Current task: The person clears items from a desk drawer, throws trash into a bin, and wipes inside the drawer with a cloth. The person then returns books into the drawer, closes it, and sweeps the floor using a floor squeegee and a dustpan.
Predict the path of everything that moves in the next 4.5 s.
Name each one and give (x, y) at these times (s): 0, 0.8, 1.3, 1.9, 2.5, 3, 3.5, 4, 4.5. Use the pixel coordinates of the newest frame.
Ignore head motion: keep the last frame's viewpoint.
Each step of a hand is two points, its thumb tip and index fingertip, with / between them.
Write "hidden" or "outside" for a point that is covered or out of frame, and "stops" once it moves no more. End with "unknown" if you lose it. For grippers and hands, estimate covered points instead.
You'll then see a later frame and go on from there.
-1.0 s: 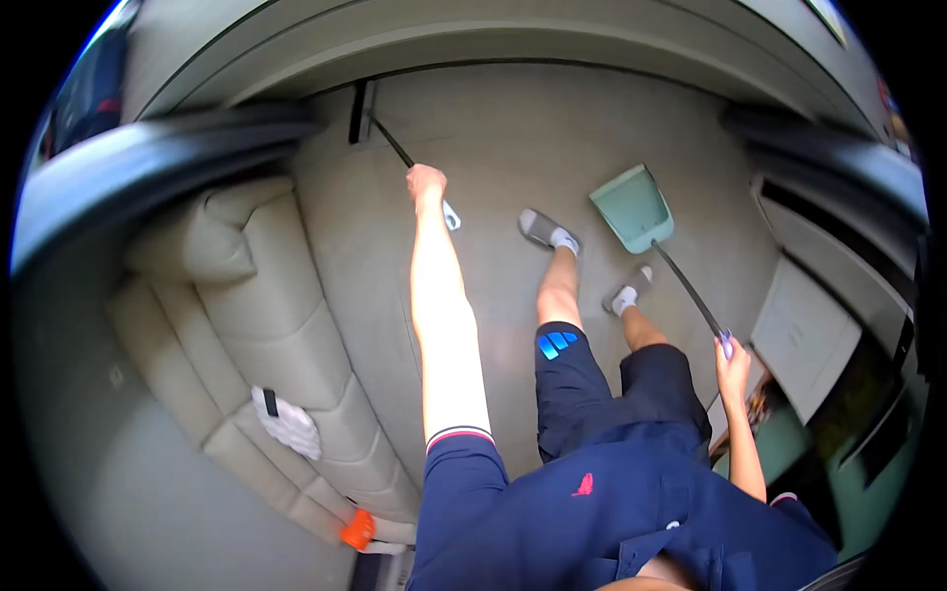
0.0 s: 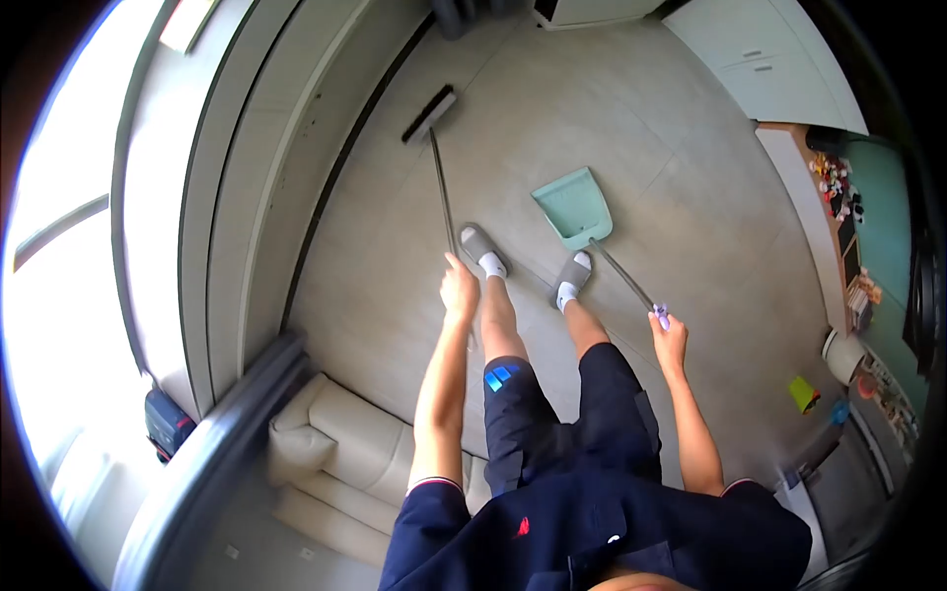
long-handled floor squeegee: (431, 115) (398, 127) (570, 201) (548, 206) (543, 230) (605, 395) (674, 496) (634, 545) (647, 560)
mint green long-handled dustpan: (574, 207) (540, 187) (563, 226) (603, 256) (603, 274) (604, 379) (678, 482) (643, 543) (651, 559)
left hand: (463, 271)/(446, 259) (403, 270)/(395, 254) (526, 328)/(514, 332) (525, 317)/(523, 311) (557, 313)/(554, 316) (607, 456)/(607, 428) (608, 532)/(619, 516) (638, 548)/(638, 540) (717, 582)/(715, 581)
right hand: (651, 316)/(658, 330) (616, 295)/(625, 296) (609, 288)/(620, 289) (646, 326)/(654, 325) (625, 345)/(632, 330) (584, 447)/(600, 427) (605, 516)/(616, 509) (633, 539)/(638, 538) (643, 564)/(640, 562)

